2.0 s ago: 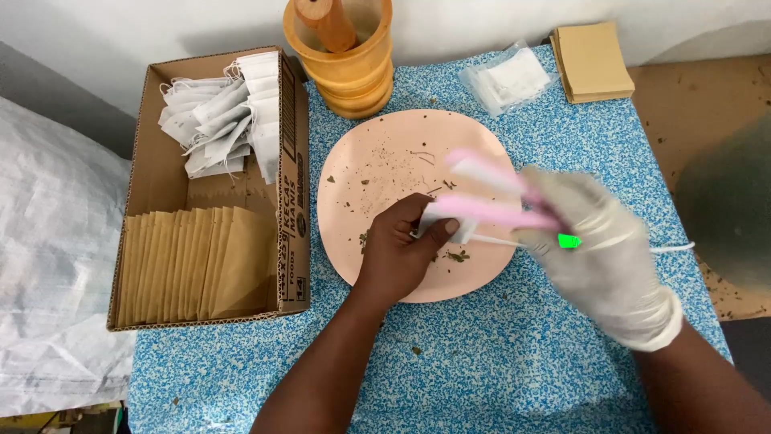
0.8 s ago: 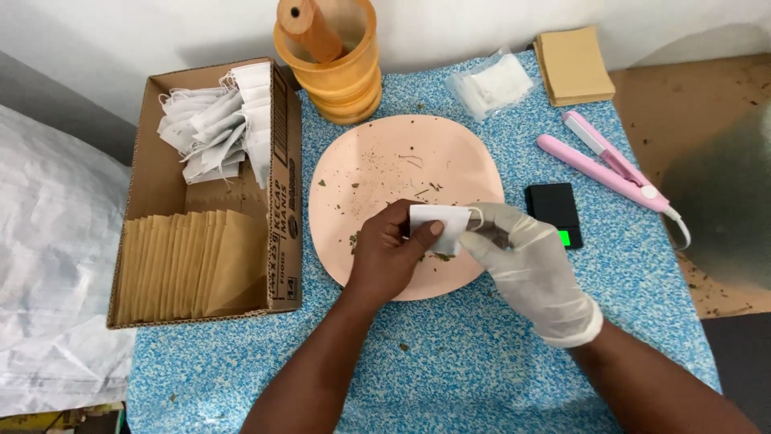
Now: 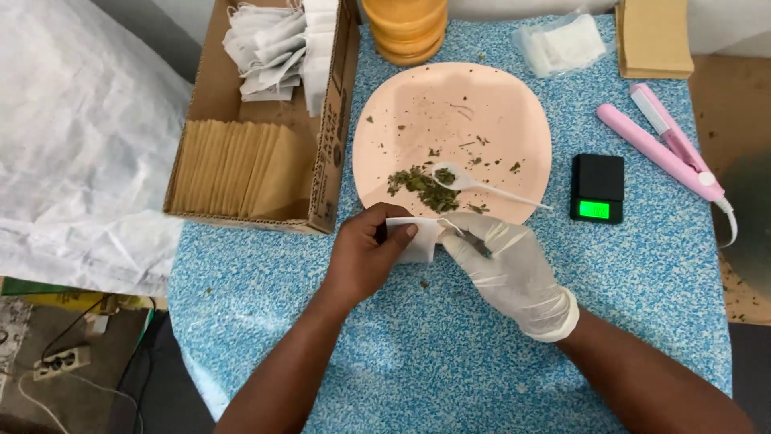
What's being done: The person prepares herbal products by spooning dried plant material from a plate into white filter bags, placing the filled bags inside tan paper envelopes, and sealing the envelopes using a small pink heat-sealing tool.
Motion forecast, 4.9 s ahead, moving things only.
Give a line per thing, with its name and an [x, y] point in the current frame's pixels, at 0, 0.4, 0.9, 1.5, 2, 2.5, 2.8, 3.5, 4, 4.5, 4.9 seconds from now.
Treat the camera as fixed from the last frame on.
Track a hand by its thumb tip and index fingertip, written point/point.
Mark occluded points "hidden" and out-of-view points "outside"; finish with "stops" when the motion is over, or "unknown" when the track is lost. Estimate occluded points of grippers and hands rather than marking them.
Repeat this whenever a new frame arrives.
tan paper envelope: [657, 34] [657, 34] [657, 34] [657, 34] [654, 34] [662, 44] [551, 50] [446, 88] [451, 89] stops
left hand: [409, 227]/[411, 220] [399, 221]/[395, 206] [417, 176]/[411, 155] [442, 102]/[440, 87] [437, 113]/[435, 99] [424, 105]/[423, 94] [434, 108]/[437, 97] [459, 125]/[447, 105] [457, 130]/[449, 113] [453, 125]/[449, 109] [452, 124]/[448, 109]
right hand: [443, 223]/[436, 220] [471, 201]/[457, 191] [735, 81]/[744, 63] [676, 65]/[664, 45] [658, 72]/[649, 65] [698, 41]/[702, 39] [568, 80]/[569, 76] [457, 139]/[460, 111] [453, 139]/[463, 111] stops

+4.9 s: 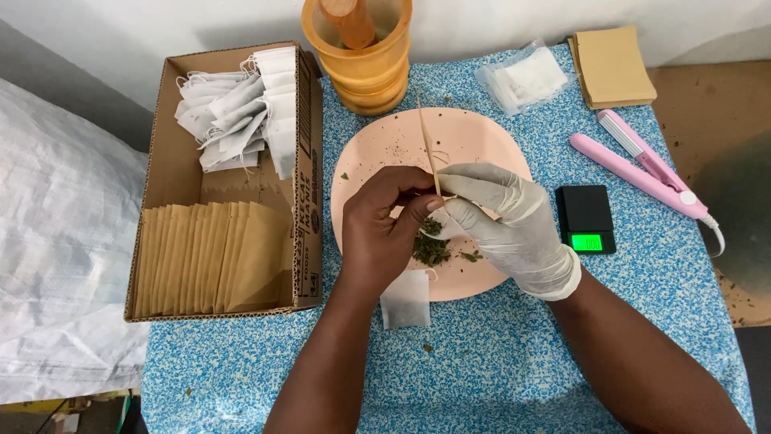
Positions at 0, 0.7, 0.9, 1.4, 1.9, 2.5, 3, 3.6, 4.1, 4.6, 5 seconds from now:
tan paper envelope: [430, 152] [428, 151] [429, 151] [429, 150] [432, 154] [459, 148] [455, 156] [444, 148] [448, 155] stops
left hand: [436, 190]/[430, 175] [436, 191]/[430, 179] [435, 192]/[429, 178] [445, 198]/[431, 175] [439, 192]/[433, 178] [410, 184]/[410, 180] [405, 180]/[394, 163] [441, 191]/[423, 176] [451, 196]/[441, 178] [447, 196]/[434, 171] [447, 194]/[438, 179]
right hand: [436, 198]/[441, 172] [432, 203]/[442, 172] [434, 202]/[444, 174] [436, 196]/[437, 173] [439, 191]/[442, 171] [440, 200]/[447, 171] [436, 208]/[444, 176] [442, 191]/[444, 175] [445, 188]/[448, 177] stops

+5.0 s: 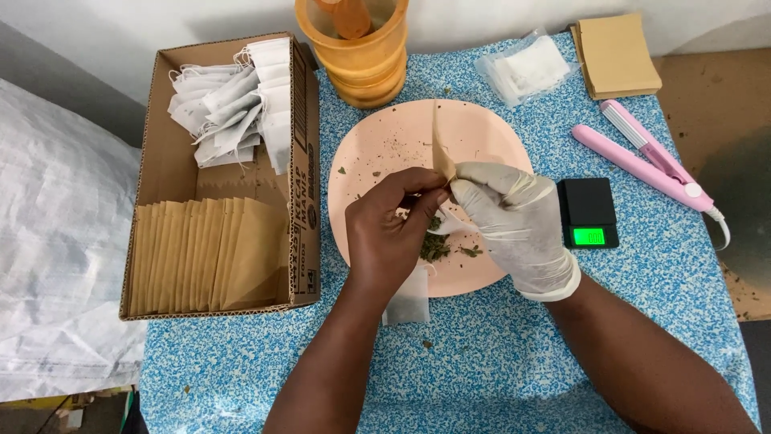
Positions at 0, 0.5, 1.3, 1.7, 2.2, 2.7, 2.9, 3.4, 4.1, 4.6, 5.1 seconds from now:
tan paper envelope: [441, 149] [445, 150] [430, 157] [457, 157] [450, 185] [443, 188] [444, 192] [445, 197] [445, 200] [450, 194] [449, 218]
left hand: [446, 188]/[436, 173] [446, 191]/[436, 173] [434, 183]/[418, 166] [484, 226]/[448, 165] [426, 195]/[446, 164] [411, 191]/[434, 166] [405, 190]/[431, 159] [395, 204]/[432, 173] [387, 206]/[424, 162] [399, 213]/[436, 154] [458, 246]/[464, 170]
right hand: [443, 179]/[444, 173] [450, 182]/[456, 158] [455, 185]/[435, 174] [487, 159]/[482, 165] [465, 180]/[465, 178] [454, 191]/[453, 186] [458, 195]/[459, 192] [444, 198]/[470, 202] [439, 199]/[428, 182] [460, 182]/[466, 123] [482, 181]/[452, 137]

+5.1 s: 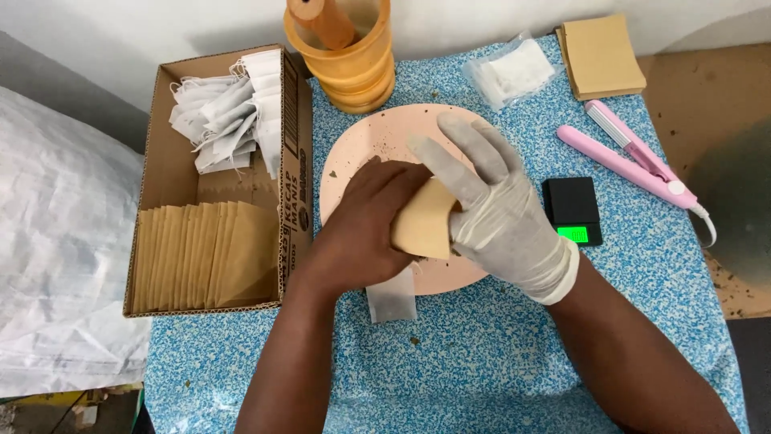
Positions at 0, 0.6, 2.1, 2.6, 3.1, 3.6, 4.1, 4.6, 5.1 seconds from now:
tan paper envelope: [424, 219] [402, 206] [414, 192] [421, 188] [419, 193] [418, 219] [400, 216] [383, 192] [384, 198]
left hand: [435, 246]/[438, 173] [419, 228]/[420, 172] [355, 207]/[386, 150] [359, 210]/[390, 149] [364, 208]/[390, 152] [404, 251]/[428, 165] [407, 244]/[410, 180] [377, 223]/[377, 154] [385, 219]/[374, 162]
right hand: [457, 184]/[422, 143] [416, 217]/[419, 210] [428, 209]/[428, 206] [430, 216]/[417, 207] [438, 214]/[439, 211] [487, 127]/[421, 139] [440, 236]/[437, 249] [449, 225]/[452, 217] [448, 232]/[461, 224]

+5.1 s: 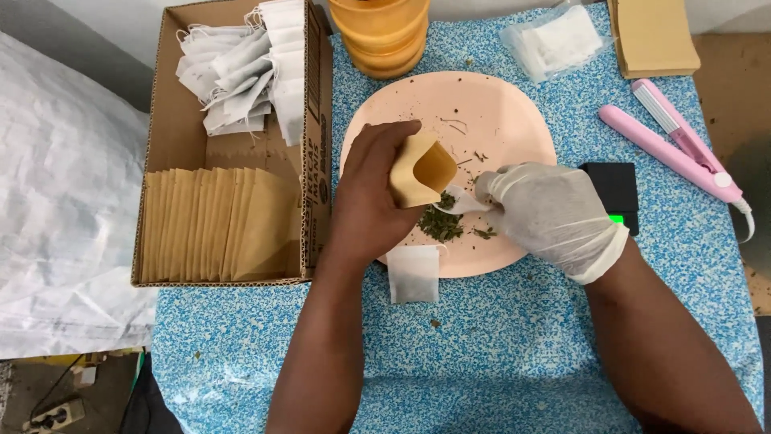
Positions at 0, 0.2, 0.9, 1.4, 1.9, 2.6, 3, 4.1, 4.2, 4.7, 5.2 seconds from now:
left hand: [420, 193]/[416, 129] [417, 195]/[414, 128] [418, 195]/[410, 125] [419, 193]/[406, 125] [418, 193]/[407, 126] [415, 191]/[407, 126] [412, 192]/[406, 126] [407, 195]/[406, 124] stops
right hand: [478, 211]/[492, 203] [468, 203]/[486, 195] [426, 226]/[420, 217] [408, 251]/[387, 229] [430, 249]/[397, 238] [438, 258]/[411, 250] [445, 274]/[408, 275] [432, 260]/[412, 261] [433, 264]/[414, 265] [417, 280]/[402, 275] [447, 306]/[421, 298]

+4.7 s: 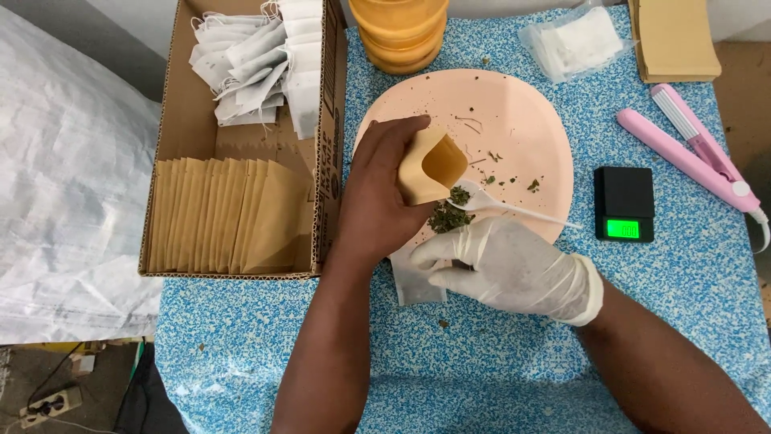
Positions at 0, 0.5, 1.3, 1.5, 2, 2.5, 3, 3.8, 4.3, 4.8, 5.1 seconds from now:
filled white filter bag: [418, 275] [418, 275] [417, 276] [419, 280] [499, 210] [517, 141] [517, 138] [506, 139] [496, 143] [505, 143] [514, 152]
tan paper envelope: [431, 166] [431, 165] [431, 167] [431, 166] [427, 161] [446, 166] [455, 166] [450, 163] [449, 161] [451, 163] [460, 168]
left hand: [424, 195]/[426, 121] [419, 198]/[424, 122] [425, 194]/[424, 120] [423, 196]/[425, 122] [426, 192]/[413, 115] [445, 203]/[427, 110] [444, 208]/[432, 114] [446, 202]/[424, 112] [446, 198]/[420, 112] [445, 204]/[425, 115] [446, 212]/[435, 118]
right hand: [429, 281]/[414, 275] [461, 308]/[434, 299] [428, 264]/[412, 248] [424, 266]/[403, 247] [527, 197]/[519, 180] [550, 140]/[557, 116] [540, 140]/[544, 120] [531, 145]/[532, 126] [511, 151]/[517, 132] [519, 151]/[521, 129] [514, 164]/[520, 138]

